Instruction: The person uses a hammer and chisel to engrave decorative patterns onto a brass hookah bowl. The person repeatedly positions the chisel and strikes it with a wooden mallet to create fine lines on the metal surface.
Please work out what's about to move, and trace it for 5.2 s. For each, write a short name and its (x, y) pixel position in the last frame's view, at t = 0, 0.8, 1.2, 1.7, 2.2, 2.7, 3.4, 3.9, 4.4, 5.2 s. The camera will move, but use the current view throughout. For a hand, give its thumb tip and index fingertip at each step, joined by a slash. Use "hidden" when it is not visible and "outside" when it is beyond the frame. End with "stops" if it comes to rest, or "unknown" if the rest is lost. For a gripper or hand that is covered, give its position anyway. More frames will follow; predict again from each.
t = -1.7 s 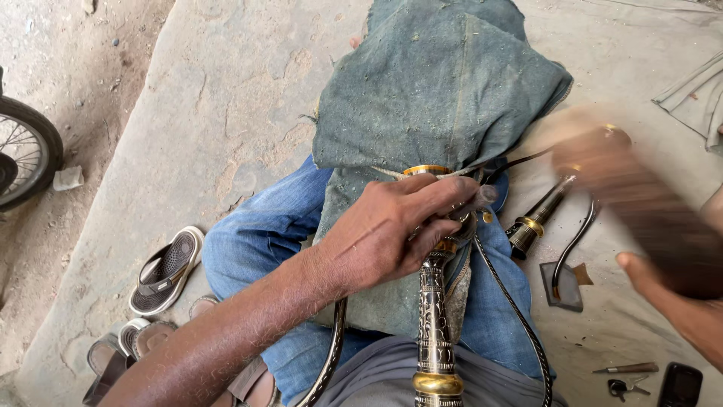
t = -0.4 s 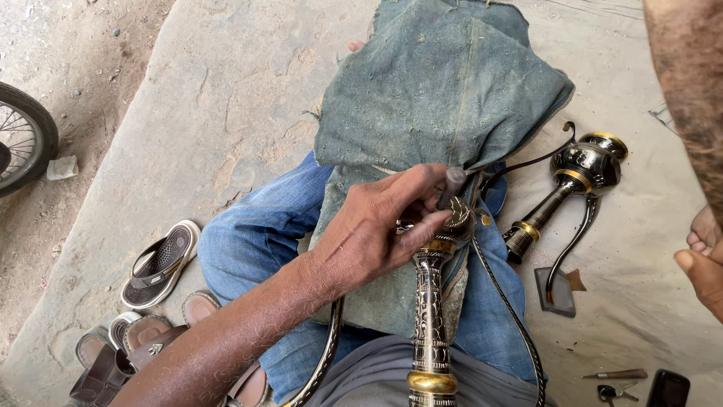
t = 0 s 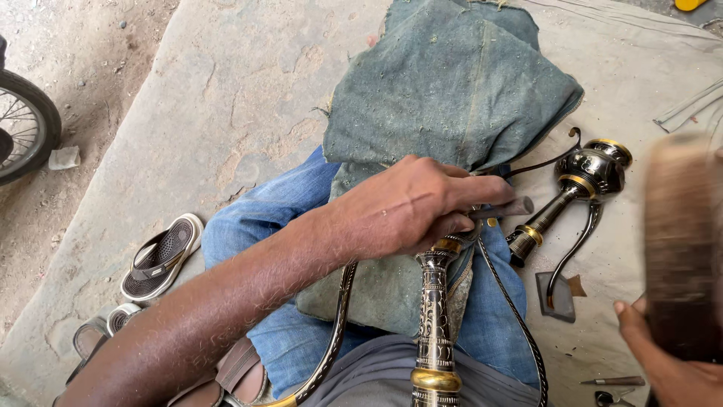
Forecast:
wooden mallet stick: (683, 254) (683, 179) (656, 186) (624, 195) (701, 216) (546, 323) hidden hidden hidden hidden
small steel chisel: (506, 209) (482, 187) (453, 172) (463, 180) (487, 206) (314, 299) (342, 338) (281, 274) (286, 248) (292, 208)
engraved black and brass ewer: (435, 283) (435, 283) (435, 283) (435, 283) (435, 283) (435, 283) (460, 266) (445, 277) (422, 286) (415, 277)
left hand: (478, 226)/(513, 192) (459, 217)/(485, 177) (446, 210)/(454, 160) (448, 212)/(459, 164) (458, 225)/(479, 184) (336, 327)/(329, 290) (347, 371)/(344, 344) (304, 292)/(303, 278) (347, 215)/(361, 208) (303, 213)/(315, 209)
right hand: (613, 318)/(614, 293) (634, 269)/(658, 273) (641, 208)/(674, 188) (640, 207)/(672, 185) (656, 301)/(674, 266) (673, 191)/(686, 159) (609, 345)/(564, 340) (518, 352)/(498, 324) (444, 376)/(435, 284) (448, 359)/(446, 285)

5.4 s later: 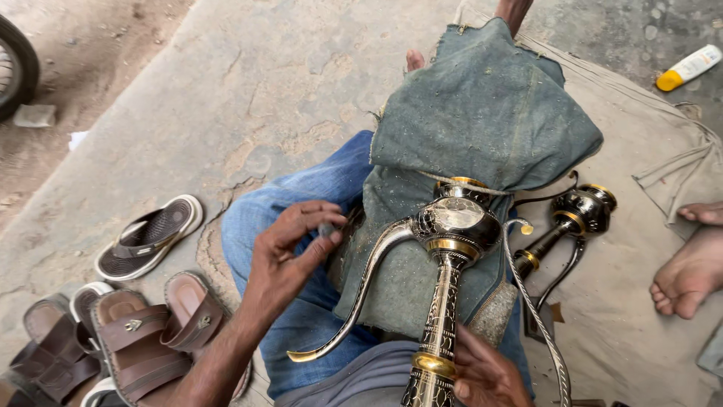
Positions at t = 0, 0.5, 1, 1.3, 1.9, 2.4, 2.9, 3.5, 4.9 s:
wooden mallet stick: hidden hidden hidden (668, 385) (666, 175) (625, 270) (695, 368) (560, 222) (572, 325)
small steel chisel: (327, 232) (407, 198) (456, 189) (455, 194) (473, 210) (496, 220) (490, 197) hidden (535, 233)
left hand: (335, 239)/(339, 224) (421, 225)/(422, 195) (461, 220)/(463, 183) (462, 223)/(457, 193) (471, 234)/(470, 199) (482, 239)/(503, 204) (477, 226)/(499, 183) (457, 231)/(453, 205) (506, 241)/(544, 231)
right hand: (473, 367)/(459, 320) (618, 226)/(604, 254) (620, 226)/(610, 245) (614, 228)/(605, 243) (639, 249)/(622, 259) (661, 285)/(658, 269) (655, 279)/(662, 240) (625, 261)/(615, 196) (517, 366)/(543, 335)

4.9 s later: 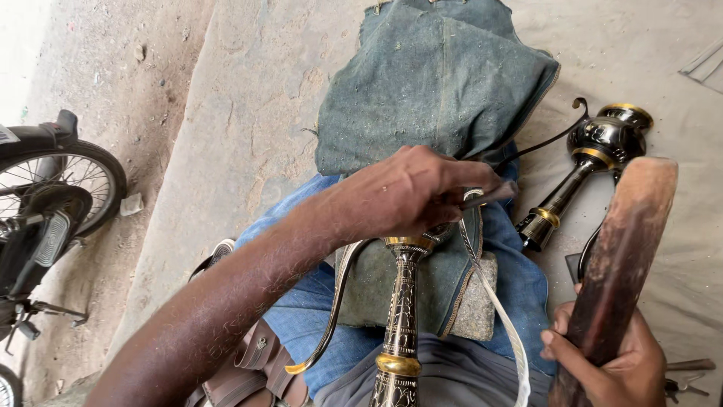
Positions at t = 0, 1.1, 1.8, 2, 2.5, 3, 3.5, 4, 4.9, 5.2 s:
wooden mallet stick: (612, 277) (660, 178) (627, 318) (676, 272) (620, 180) (588, 252) (546, 274) (587, 290) (537, 294) (546, 304)
small steel chisel: (490, 196) (467, 182) (491, 186) (449, 178) (458, 183) (502, 219) (504, 248) (483, 265) hidden hidden
left hand: (463, 213)/(498, 190) (449, 215)/(463, 177) (466, 209)/(487, 188) (444, 212)/(439, 182) (448, 217)/(452, 181) (460, 213)/(508, 206) (492, 216)/(518, 238) (468, 233)/(492, 250) unknown
right hand: (554, 336)/(578, 296) (591, 281)/(608, 258) (577, 315)/(593, 299) (612, 300)/(628, 284) (599, 280)/(614, 247) (562, 314)/(579, 276) (505, 331)/(534, 303) (506, 321)/(540, 304) (501, 304)/(514, 298) (521, 313)/(523, 297)

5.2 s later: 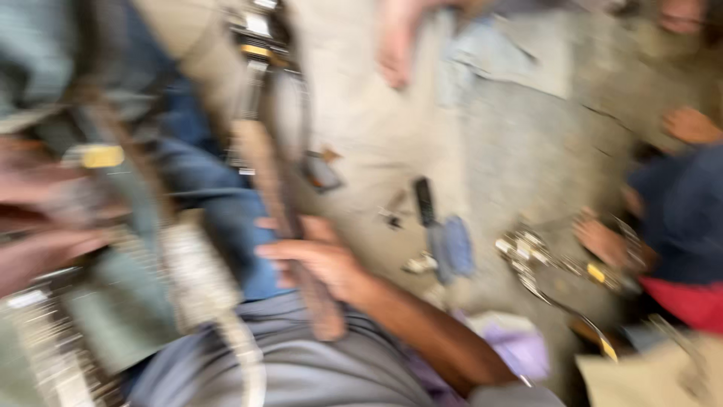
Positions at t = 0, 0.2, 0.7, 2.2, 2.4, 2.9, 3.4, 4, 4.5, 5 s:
wooden mallet stick: (285, 226) (318, 203) (316, 179) (293, 116) (303, 100) (199, 93) (114, 129) (261, 69) (277, 173) (278, 174)
small steel chisel: hidden hidden (115, 138) (92, 155) (59, 150) outside outside outside (128, 121) (165, 170)
right hand: (265, 250)/(266, 231) (305, 238)/(296, 208) (305, 202)/(308, 181) (275, 187)/(278, 168) (278, 171)/(283, 155) (278, 142)/(247, 95) (239, 136)/(139, 47) (258, 173)/(257, 126) (261, 249)/(263, 200) (243, 260)/(249, 225)

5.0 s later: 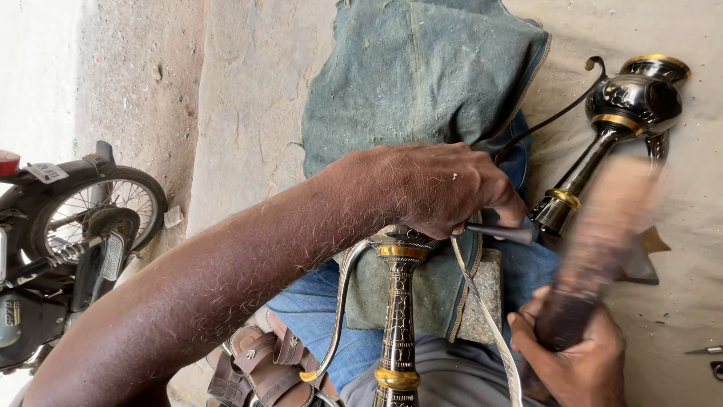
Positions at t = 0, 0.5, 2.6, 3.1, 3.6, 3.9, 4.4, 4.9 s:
wooden mallet stick: (590, 260) (578, 253) hidden (682, 232) (719, 116) (602, 111) (578, 179) (610, 259)
small steel chisel: (500, 233) (496, 210) hidden (421, 187) (416, 180) (426, 186) (464, 184) (493, 206)
left hand: (461, 222)/(519, 230) (466, 186)/(515, 187) (369, 260)/(362, 228) (423, 222)/(411, 188) (428, 216)/(412, 175) (430, 218)/(421, 181) (442, 217)/(456, 175) (460, 202)/(508, 188)
right hand: (513, 320)/(534, 293) (546, 313)/(559, 291) unknown

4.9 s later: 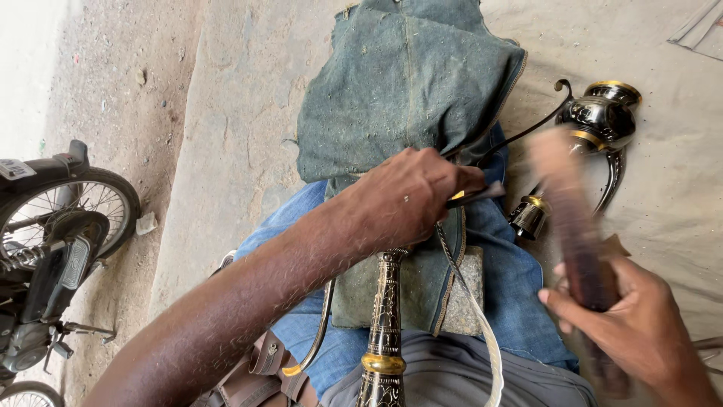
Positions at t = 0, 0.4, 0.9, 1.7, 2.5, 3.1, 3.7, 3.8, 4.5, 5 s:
wooden mallet stick: (578, 254) (548, 275) (545, 259) (566, 198) (652, 218) (539, 261) (586, 238) (637, 225) (523, 224) (482, 222)
small steel chisel: (478, 196) (485, 221) (481, 229) (418, 186) (479, 205) (489, 240) (402, 196) (396, 198) hidden hidden
left hand: (448, 191)/(491, 180) (470, 201)/(502, 215) (470, 196)/(490, 207) (420, 219)/(407, 191) (436, 211)/(479, 188) (463, 217)/(489, 229) (406, 227)/(406, 192) (405, 226)/(397, 191) (407, 235)/(404, 206) (398, 233)/(391, 217)
right hand: (556, 296)/(565, 274) (515, 311)/(531, 292) (508, 306)/(526, 288) (588, 268)/(599, 230) (573, 286)/(591, 267) (509, 311)/(529, 292) (548, 302)/(564, 266) (560, 306)/(575, 270) (619, 259)/(601, 198) (603, 273)/(568, 199)

